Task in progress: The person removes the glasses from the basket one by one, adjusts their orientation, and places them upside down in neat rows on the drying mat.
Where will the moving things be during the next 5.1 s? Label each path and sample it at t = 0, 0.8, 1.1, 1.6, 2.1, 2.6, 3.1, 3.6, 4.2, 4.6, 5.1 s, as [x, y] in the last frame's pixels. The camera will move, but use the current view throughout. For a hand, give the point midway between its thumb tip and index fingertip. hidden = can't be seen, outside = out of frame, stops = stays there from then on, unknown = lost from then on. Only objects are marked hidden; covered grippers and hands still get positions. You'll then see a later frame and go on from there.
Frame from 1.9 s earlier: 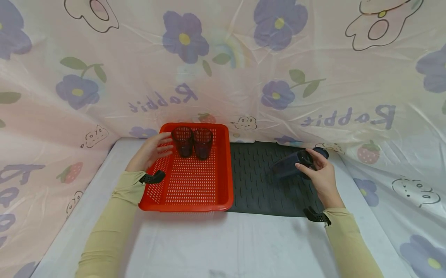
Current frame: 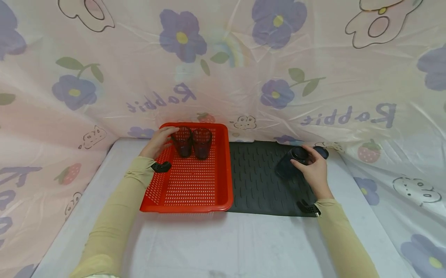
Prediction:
dark translucent glass: [183, 142] [183, 142] [182, 142] [182, 143] [181, 142] [181, 144] [181, 146] [182, 149] [183, 153] [184, 157] [185, 159]
left hand: [179, 127] [180, 132] [180, 133] [181, 133] [180, 133] [181, 134] [181, 137] [181, 142] [183, 146] [186, 148] [186, 151]

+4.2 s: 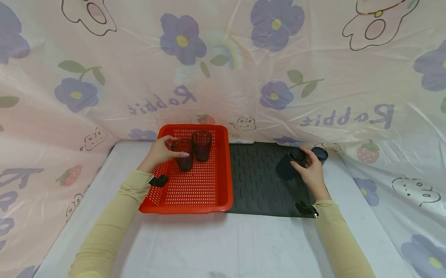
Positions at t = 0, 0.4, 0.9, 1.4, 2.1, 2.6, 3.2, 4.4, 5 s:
dark translucent glass: [183, 154] [184, 158] [185, 160] [189, 163] [196, 159] [201, 148] [210, 146] [232, 147] [239, 148]
left hand: [184, 147] [186, 150] [187, 152] [192, 156] [198, 153] [199, 140] [206, 137] [223, 137] [229, 139]

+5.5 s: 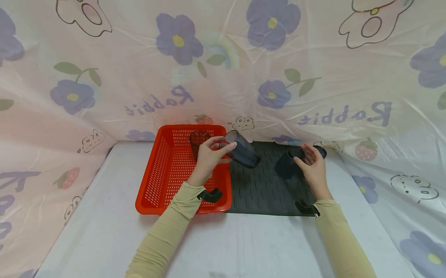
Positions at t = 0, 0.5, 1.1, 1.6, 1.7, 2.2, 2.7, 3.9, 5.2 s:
dark translucent glass: [242, 149] [243, 149] [245, 148] [247, 150] [247, 150] [248, 151] [247, 152] [252, 151] [262, 152]
left hand: [231, 140] [232, 139] [233, 139] [234, 141] [235, 141] [235, 143] [234, 142] [237, 146] [226, 148]
right hand: [303, 150] [306, 145] [289, 150] [277, 155] [275, 156] [270, 158] [268, 157] [270, 151] [280, 150]

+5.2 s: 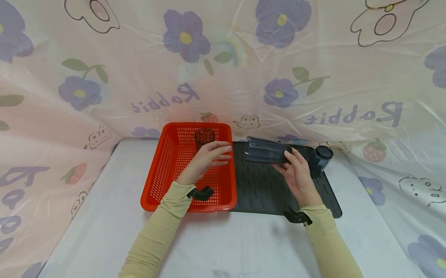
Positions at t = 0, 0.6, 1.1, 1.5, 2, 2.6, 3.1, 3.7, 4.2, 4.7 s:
dark translucent glass: [268, 151] [274, 154] [280, 155] [282, 155] [282, 154] [281, 157] [280, 160] [277, 161] stops
left hand: [231, 147] [214, 145] [201, 141] [195, 138] [193, 137] [195, 133] [200, 131] [204, 133] stops
right hand: [287, 149] [294, 151] [300, 152] [303, 152] [303, 151] [301, 152] [296, 152] [291, 153] [287, 152] [284, 154]

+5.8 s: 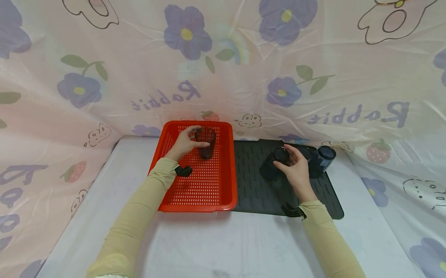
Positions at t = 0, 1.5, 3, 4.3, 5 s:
dark translucent glass: [206, 143] [205, 149] [205, 163] [200, 158] [208, 149]
left hand: [206, 135] [206, 142] [208, 156] [199, 151] [206, 142]

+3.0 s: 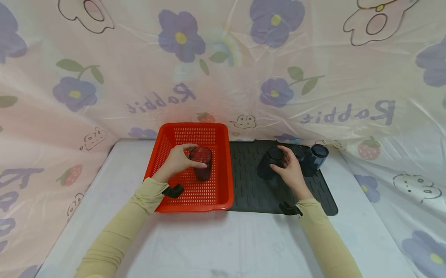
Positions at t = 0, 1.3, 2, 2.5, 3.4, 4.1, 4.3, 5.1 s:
dark translucent glass: [201, 163] [196, 158] [204, 149] [209, 146] [208, 138] [218, 137] [221, 138] [235, 144]
left hand: [204, 157] [195, 151] [202, 143] [206, 141] [201, 133] [210, 132] [213, 133] [224, 138]
right hand: [277, 155] [278, 155] [279, 154] [280, 154] [283, 153] [286, 148] [283, 148] [269, 149]

